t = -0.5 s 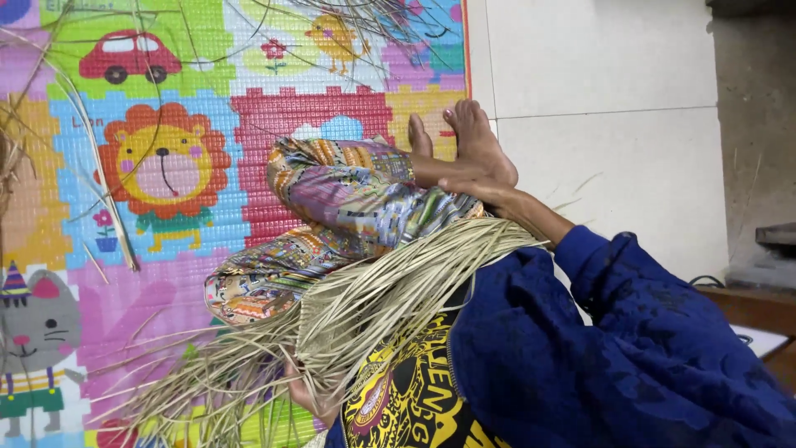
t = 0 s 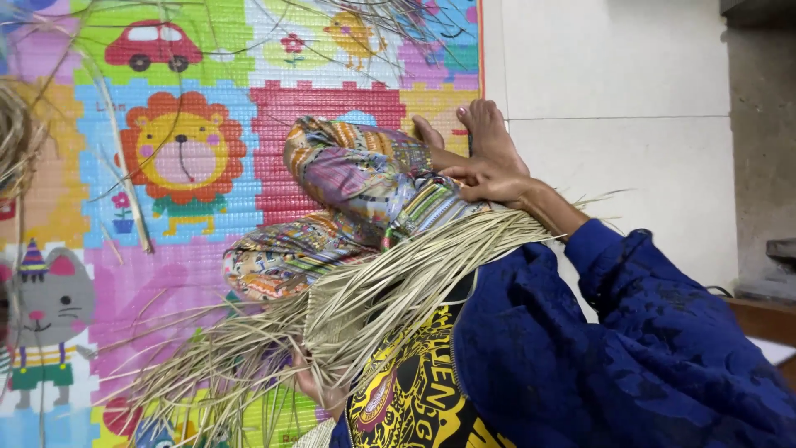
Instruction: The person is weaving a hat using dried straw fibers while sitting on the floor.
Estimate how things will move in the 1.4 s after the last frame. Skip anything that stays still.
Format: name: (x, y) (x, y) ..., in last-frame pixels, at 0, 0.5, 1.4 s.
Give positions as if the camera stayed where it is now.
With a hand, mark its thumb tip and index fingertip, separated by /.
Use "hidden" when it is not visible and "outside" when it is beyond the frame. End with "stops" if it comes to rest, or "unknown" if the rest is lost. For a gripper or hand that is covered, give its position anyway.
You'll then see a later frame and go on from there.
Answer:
right hand: (454, 193)/(438, 172) (453, 191)/(458, 172) (435, 235)/(436, 209)

